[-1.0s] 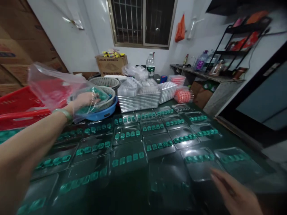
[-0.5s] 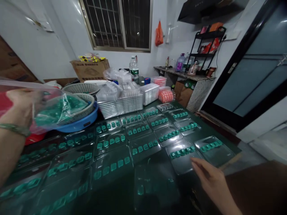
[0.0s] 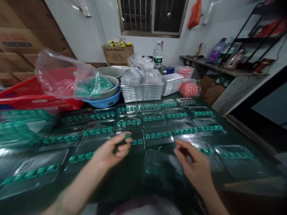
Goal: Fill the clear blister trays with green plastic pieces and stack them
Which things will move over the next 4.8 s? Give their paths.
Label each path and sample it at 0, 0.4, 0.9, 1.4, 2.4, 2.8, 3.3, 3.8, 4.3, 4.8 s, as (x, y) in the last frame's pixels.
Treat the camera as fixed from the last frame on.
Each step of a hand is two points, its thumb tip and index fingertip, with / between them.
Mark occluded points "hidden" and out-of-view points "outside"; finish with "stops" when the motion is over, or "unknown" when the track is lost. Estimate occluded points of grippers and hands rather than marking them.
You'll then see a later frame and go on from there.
handful of green plastic pieces: (124, 142) (155, 157) (153, 161) hidden hidden hidden (145, 143) (139, 143) stops
small green plastic piece: hidden (162, 151) (164, 150) (159, 156) (159, 150) (162, 144) (184, 102) (180, 100) (179, 100) (178, 102)
left hand: (131, 139)/(132, 138) (161, 144)/(161, 147) (162, 150)/(162, 154) (157, 152)/(158, 161) (158, 149)/(158, 158) (162, 143)/(159, 153) (151, 134)/(152, 132) (143, 132)/(143, 133) stops
right hand: (179, 152)/(177, 143) (166, 156)/(162, 149) (167, 154)/(163, 148) (164, 158)/(159, 151) (165, 155)/(162, 148) (165, 146)/(163, 142) (182, 101)/(183, 102) (180, 99)/(181, 99) (179, 100)/(181, 100) (177, 101)/(179, 101)

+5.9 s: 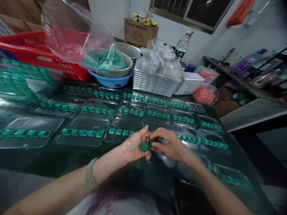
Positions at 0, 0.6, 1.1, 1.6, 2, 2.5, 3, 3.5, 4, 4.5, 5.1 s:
handful of green plastic pieces: (144, 146) (147, 144) (151, 147) (150, 143) (144, 137) (142, 137) (142, 133) (143, 146) (142, 153) hidden hidden
small green plastic piece: (151, 143) (156, 139) (162, 136) (201, 110) (195, 106) (193, 106) (196, 104) hidden hidden hidden hidden
small green plastic piece: hidden hidden hidden hidden hidden hidden hidden (146, 140) (150, 141) (150, 144) (154, 140)
left hand: (149, 127)/(157, 137) (156, 132)/(155, 137) (161, 137)/(159, 139) (160, 137)/(161, 135) (156, 129)/(154, 129) (151, 128)/(150, 131) (147, 127)/(152, 125) (147, 126)/(155, 137) (151, 136)/(152, 145) (152, 139)/(148, 153) (155, 142)/(154, 146)
right hand: (154, 143)/(150, 141) (159, 140)/(157, 134) (165, 138)/(163, 134) (199, 110)/(197, 110) (195, 104)/(196, 106) (193, 105)/(196, 106) (193, 102)/(196, 103) (150, 143)/(144, 139) (154, 140)/(153, 143) (152, 144)/(153, 145) (156, 143)/(156, 140)

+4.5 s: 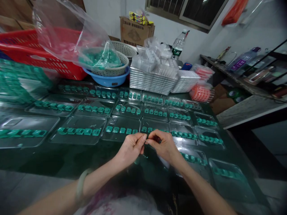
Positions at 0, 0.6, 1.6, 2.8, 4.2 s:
small green plastic piece: (147, 140) (150, 137) (156, 138) (161, 133) (193, 104)
left hand: (148, 135)/(145, 149) (151, 138)/(151, 142) (156, 137)/(157, 135) (162, 129)/(157, 135) (154, 127)/(155, 128)
right hand: (148, 140)/(149, 141) (153, 139)/(152, 136) (159, 138)/(159, 137) (162, 137)/(161, 133) (193, 103)/(195, 104)

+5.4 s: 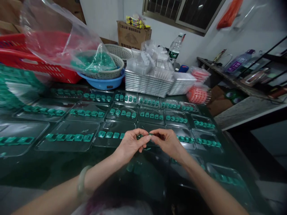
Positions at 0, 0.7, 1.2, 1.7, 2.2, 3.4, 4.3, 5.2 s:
handful of green plastic pieces: (140, 138) hidden hidden hidden (146, 133) (150, 147) (152, 148) (156, 148)
small green plastic piece: (150, 137) (158, 135) (203, 110) (195, 108) (194, 108) hidden hidden hidden
left hand: (150, 135)/(150, 135) (160, 135)/(157, 142) (149, 132)/(149, 130) (147, 131)/(148, 130) (147, 128)/(151, 127) (153, 143)/(150, 150) (154, 146)/(155, 147) (151, 148)/(156, 149)
right hand: (152, 137)/(149, 135) (160, 139)/(157, 135) (201, 108)/(202, 108) (195, 107)/(196, 108) (194, 107)/(197, 107) (152, 146)/(148, 148) (155, 145)/(154, 147) (161, 147)/(158, 148)

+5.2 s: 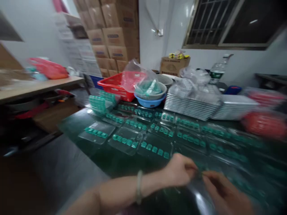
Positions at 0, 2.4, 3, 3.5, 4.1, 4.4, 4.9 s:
clear blister tray with green pieces: (97, 132) (97, 132) (97, 132) (102, 136) (102, 134) (102, 135) (99, 133)
clear blister tray with green pieces: (125, 141) (125, 141) (125, 141) (127, 143) (116, 159) (121, 161) (121, 161)
left hand: (192, 172)/(198, 175) (175, 134)/(174, 134) (85, 142)/(86, 136) (95, 148)/(97, 129) (85, 129)/(86, 126) (80, 135)/(80, 138) (69, 139)/(71, 142)

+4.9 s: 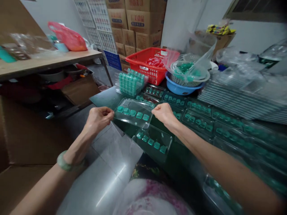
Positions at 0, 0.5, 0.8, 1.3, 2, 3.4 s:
clear blister tray with green pieces: (134, 113) (154, 139) (155, 139) (147, 141) (178, 146) (114, 100)
clear blister tray with green pieces: (152, 142) (152, 142) (155, 142) (147, 143) (179, 148) (114, 101)
clear blister tray with green pieces: (195, 145) (195, 145) (195, 145) (193, 138) (184, 151) (115, 102)
left hand: (114, 115)/(115, 118) (147, 138)/(143, 123) (149, 162)/(170, 134) (141, 151)/(159, 133) (177, 162)/(198, 141) (111, 103)/(123, 91)
right hand: (154, 113)/(154, 116) (176, 144)/(175, 148) (181, 143)/(181, 148) (194, 152)/(190, 153) (213, 176)/(206, 166) (171, 121)/(169, 119)

